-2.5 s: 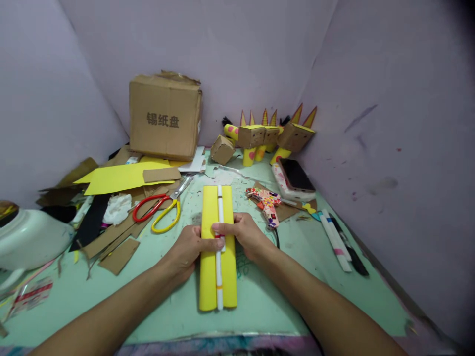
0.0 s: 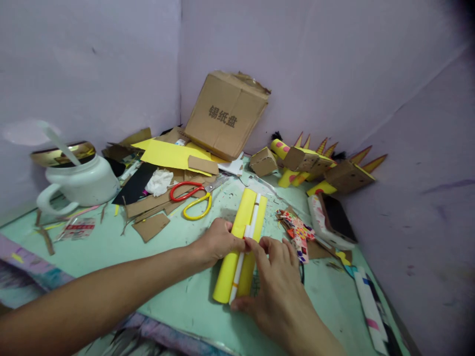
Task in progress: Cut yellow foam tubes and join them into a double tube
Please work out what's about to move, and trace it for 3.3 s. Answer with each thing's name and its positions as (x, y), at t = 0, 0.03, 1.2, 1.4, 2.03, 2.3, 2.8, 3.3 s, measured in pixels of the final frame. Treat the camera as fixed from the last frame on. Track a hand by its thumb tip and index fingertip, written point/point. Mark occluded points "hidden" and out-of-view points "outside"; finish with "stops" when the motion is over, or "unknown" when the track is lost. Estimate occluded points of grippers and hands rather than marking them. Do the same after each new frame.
left hand: (250, 249)/(253, 243) (251, 249)/(253, 243) (251, 249)/(252, 243) (251, 249)/(251, 243) (250, 249)/(252, 244) (250, 250)/(252, 244) (252, 241)/(252, 233) (258, 243)/(254, 234)
right hand: (237, 299)/(246, 241) (237, 298)/(246, 241) (254, 231)/(263, 197) (253, 232)/(260, 197) (252, 232)/(260, 200) (251, 232)/(260, 200) (263, 229)/(276, 205) (255, 232)/(244, 227)

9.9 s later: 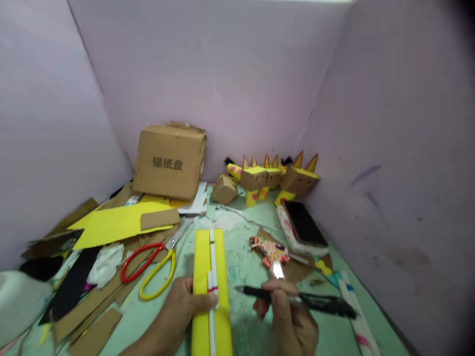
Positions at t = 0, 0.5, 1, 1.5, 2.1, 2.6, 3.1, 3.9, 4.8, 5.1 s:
yellow foam piece with white tubes: (211, 294) (214, 308) (214, 310) (214, 309) (214, 308) (214, 310) (214, 309) (214, 308) (203, 309) (201, 310)
black pen: hidden (275, 301) (267, 304) (268, 304) (266, 306) (263, 306) (262, 303) (277, 304) (239, 316) (229, 317)
left hand: (222, 298)/(219, 299) (224, 309)/(222, 299) (225, 307)/(223, 298) (225, 306)/(222, 299) (225, 306)/(222, 296) (225, 308)/(223, 297) (224, 307)/(222, 296) (225, 309)/(222, 297) (214, 311)/(214, 298) (213, 314)/(213, 300)

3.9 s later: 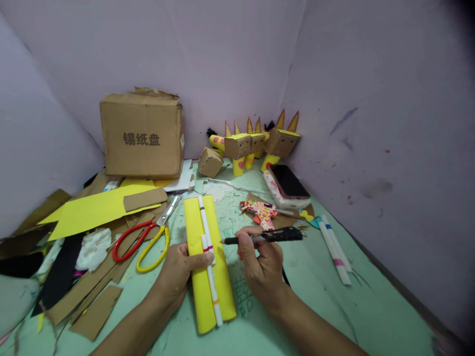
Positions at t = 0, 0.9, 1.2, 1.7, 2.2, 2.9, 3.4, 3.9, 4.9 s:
yellow foam piece with white tubes: (209, 260) (198, 263) (196, 264) (201, 264) (198, 266) (198, 267) (199, 265) (198, 264) (195, 267)
black pen: (263, 236) (232, 261) (223, 263) (231, 259) (222, 218) (232, 261) stops
short white tube with blue band: (335, 243) (335, 243) (335, 243) (335, 243) (335, 243) (335, 243) (338, 243) (259, 217) (212, 225)
left hand: (218, 257)/(216, 251) (208, 261)/(207, 253) (208, 264)/(207, 254) (212, 263)/(208, 255) (209, 265)/(208, 257) (211, 262)/(208, 257) (211, 264)/(207, 257) (208, 266)/(207, 258) (206, 265)/(205, 259)
right hand: (242, 235)/(236, 240) (246, 257)/(219, 247) (234, 245)/(232, 242) (227, 250)/(230, 254) (222, 214)/(225, 221) (253, 236)/(257, 244) (332, 241)/(338, 251) (242, 216)/(246, 220) (210, 223)/(214, 226)

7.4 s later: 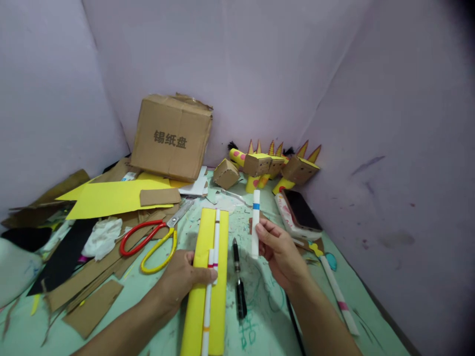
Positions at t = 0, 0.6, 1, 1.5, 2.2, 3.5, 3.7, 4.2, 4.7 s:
yellow foam piece with white tubes: (208, 279) (210, 274) (210, 274) (211, 268) (209, 280) (207, 281) (206, 285) (206, 282) (208, 280)
short white tube with blue band: (255, 224) (252, 230) (248, 233) (252, 228) (236, 235) (225, 236) stops
right hand: (254, 227)/(250, 226) (252, 227)/(248, 224) (248, 228)/(244, 226) (251, 226)/(248, 226) (235, 234)/(234, 228) (225, 235)/(227, 233) stops

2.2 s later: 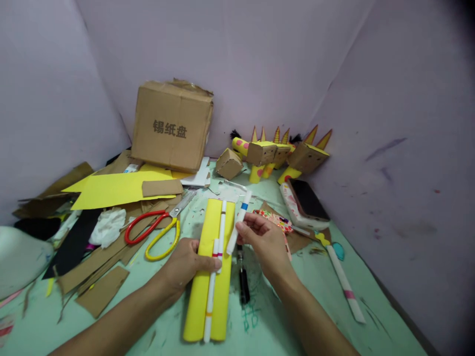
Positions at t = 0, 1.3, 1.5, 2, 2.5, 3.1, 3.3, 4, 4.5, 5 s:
short white tube with blue band: (238, 222) (227, 224) (228, 225) (227, 224) (226, 224) (228, 223) (227, 224) stops
right hand: (237, 222)/(236, 216) (227, 223)/(230, 222) (227, 224)/(230, 220) (227, 224)/(230, 220) (227, 224)/(229, 219) (228, 224)/(229, 218) (228, 224)/(232, 219) (226, 226)/(222, 225) stops

